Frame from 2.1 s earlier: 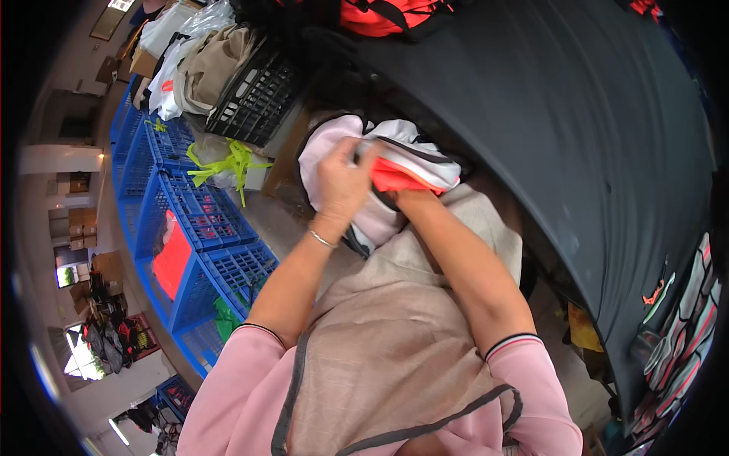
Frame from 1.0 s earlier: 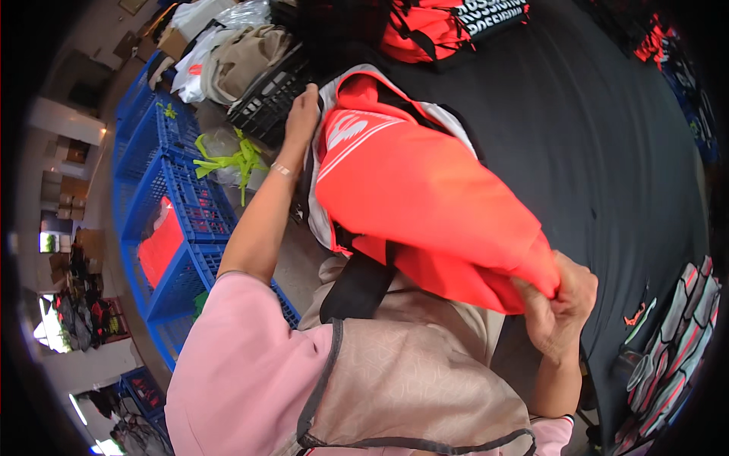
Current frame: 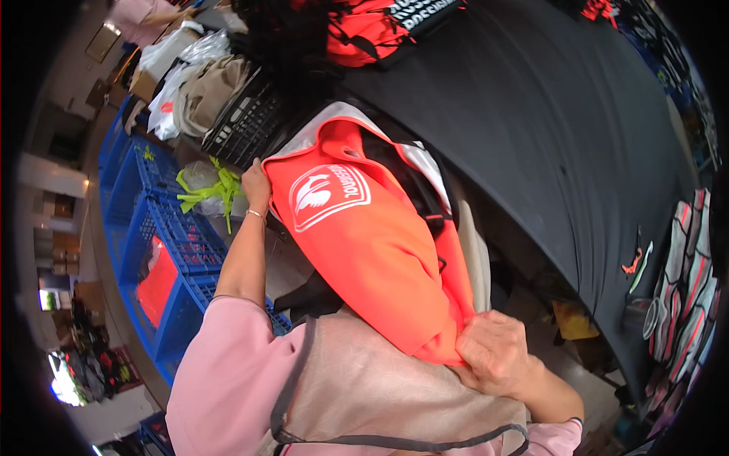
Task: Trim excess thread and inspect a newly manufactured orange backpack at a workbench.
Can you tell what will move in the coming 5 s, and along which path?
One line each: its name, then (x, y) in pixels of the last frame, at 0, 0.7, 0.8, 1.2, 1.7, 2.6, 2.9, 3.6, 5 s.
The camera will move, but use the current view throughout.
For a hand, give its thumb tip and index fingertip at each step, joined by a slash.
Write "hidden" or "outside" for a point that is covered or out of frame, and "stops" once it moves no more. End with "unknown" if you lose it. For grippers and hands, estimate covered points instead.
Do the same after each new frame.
orange Rossignol backpack: (376, 234) (358, 271) (358, 261) (399, 282) (449, 160) (469, 174) (443, 206) (509, 185) (467, 231)
left hand: (262, 160)/(261, 166) (427, 108)/(418, 99) (387, 57)/(384, 51) (330, 124)/(331, 127) (381, 141)/(370, 67) (523, 142)/(529, 106) (535, 169)/(538, 146) (507, 282)/(544, 241) (523, 184)/(541, 148)
right hand: (448, 357)/(460, 348) (455, 382)/(455, 374) (466, 396)/(465, 391) (517, 359)/(530, 358) (576, 172)/(569, 177) (519, 214)/(561, 203) (504, 223)/(534, 210) (533, 281)/(549, 278) (526, 230)/(516, 231)

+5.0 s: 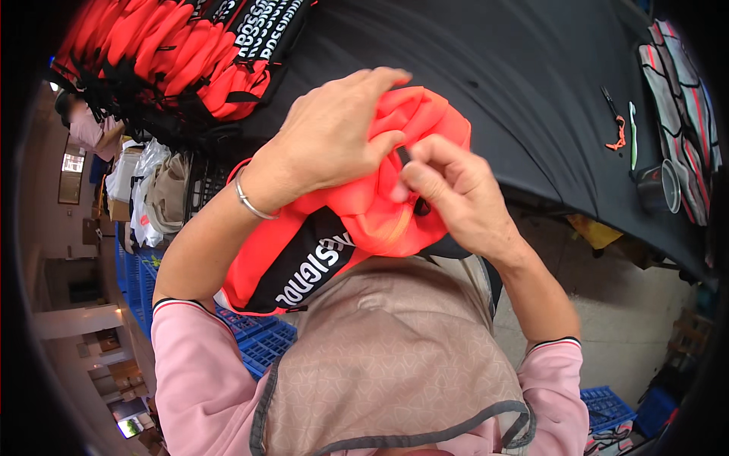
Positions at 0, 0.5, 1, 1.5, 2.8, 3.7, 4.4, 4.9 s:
orange Rossignol backpack: (347, 211) (359, 194) (345, 189) (342, 193) (347, 217) (383, 171) (408, 179) (313, 159)
left hand: (397, 130)/(396, 83) (440, 110)/(439, 80) (420, 100)/(422, 69) (426, 108)/(426, 79) (400, 235)/(385, 169) (472, 104)/(409, 104) (437, 285)/(461, 236) (198, 141)/outside
right hand: (401, 178)/(403, 182) (358, 259)/(358, 242) (417, 198)/(405, 183) (410, 208)/(395, 198) (461, 211)/(479, 188) (500, 158)/(536, 138) (435, 122)/(447, 91) (458, 41)/(486, 55)

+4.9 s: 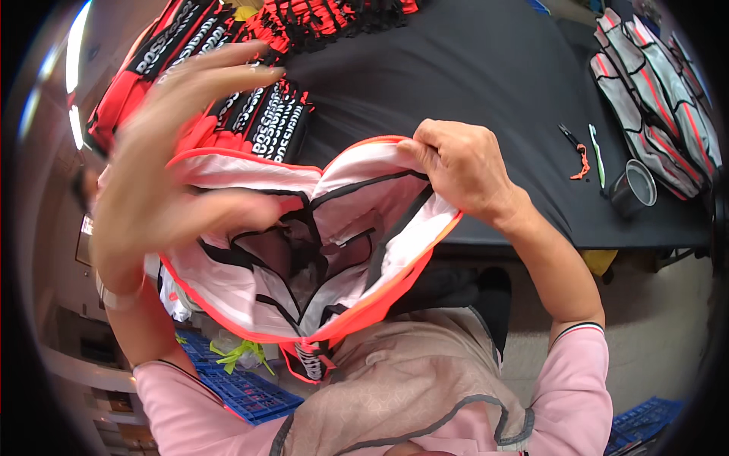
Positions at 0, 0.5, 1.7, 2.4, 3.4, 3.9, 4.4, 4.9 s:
orange Rossignol backpack: (313, 251) (322, 278) (333, 262) (394, 252) (427, 213) (413, 217) (377, 220) (366, 237)
left hand: (250, 243)/(227, 106) (244, 215)/(237, 197) (370, 210)/(354, 196) (403, 174)/(389, 162) (406, 131)/(419, 129) (347, 97)/(340, 94) (346, 237)/(344, 214) (355, 111)/(359, 96)
right hand: (399, 146)/(423, 149) (466, 191)/(475, 187) (369, 170)/(383, 169) (421, 157)/(409, 136) (456, 109)/(454, 95) (464, 116)/(467, 116) (448, 106)/(448, 108) (427, 168)/(428, 160)

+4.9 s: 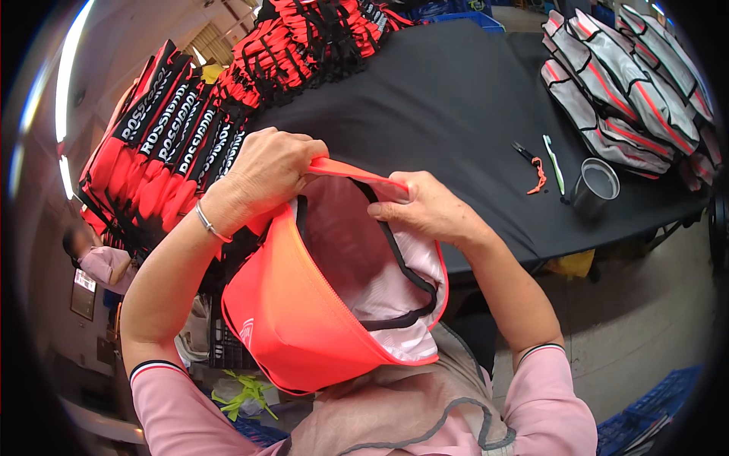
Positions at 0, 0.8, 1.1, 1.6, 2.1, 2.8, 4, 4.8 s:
orange Rossignol backpack: (330, 279) (335, 268) (332, 269) (312, 269) (313, 279) (313, 291) (305, 279) (302, 288)
left hand: (312, 174)/(314, 161) (337, 167)/(338, 161) (323, 170)/(332, 167) (338, 188)/(347, 174) (352, 219)/(354, 206) (337, 254)/(358, 227) (335, 202)/(346, 196) (321, 235)/(324, 217)
right hand: (375, 216)/(378, 208) (390, 213)/(408, 203) (414, 190)/(420, 192) (365, 191)/(384, 181) (385, 234)/(391, 218) (379, 254)/(377, 233) (349, 223)/(370, 223) (345, 237)/(346, 218)

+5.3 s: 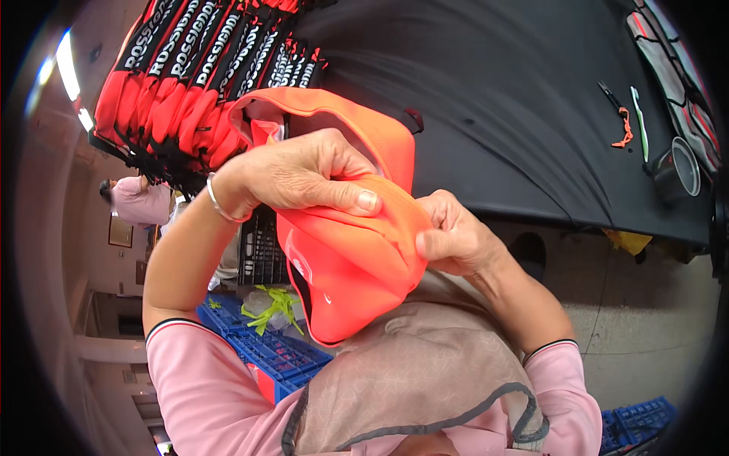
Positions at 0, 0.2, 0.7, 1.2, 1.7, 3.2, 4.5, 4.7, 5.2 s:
orange Rossignol backpack: (342, 222) (350, 216) (373, 211) (397, 210) (383, 215) (363, 263) (366, 218) (362, 222) (344, 240)
left hand: (382, 212)/(361, 221) (388, 207)/(391, 211) (420, 248)/(431, 215) (354, 108)/(351, 98) (334, 92)/(331, 111) (334, 274)/(347, 262) (279, 118)/(279, 104) (248, 122)/(263, 146) (311, 157)/(315, 155)
right hand: (417, 240)/(385, 239) (420, 136)/(383, 172) (405, 139)/(409, 164) (532, 132)/(508, 152) (377, 95)/(403, 89) (339, 163)/(364, 166) (391, 141)/(417, 114) (393, 165)/(444, 174) (335, 148)/(355, 127)

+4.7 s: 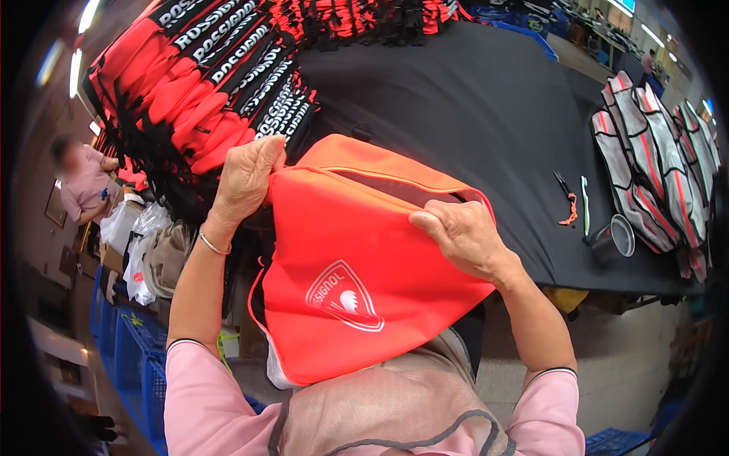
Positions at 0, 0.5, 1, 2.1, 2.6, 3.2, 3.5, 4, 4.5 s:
orange Rossignol backpack: (370, 262) (360, 275) (360, 273) (367, 199) (415, 196) (416, 192) (415, 195) (408, 175) (406, 167)
left hand: (280, 137)/(281, 166) (349, 193)/(345, 192) (319, 159)/(332, 195) (186, 15)/(197, 12) (375, 217)/(384, 189) (452, 282)/(459, 245) (419, 293)/(428, 280) (396, 156)/(434, 128) (379, 162)/(373, 172)
right hand: (410, 218)/(444, 233) (377, 191)/(394, 179) (358, 197)/(370, 176) (543, 85)/(538, 81) (434, 197)/(433, 174) (474, 285)/(482, 256) (452, 306)/(448, 280) (462, 169)/(462, 164) (456, 163)/(469, 162)

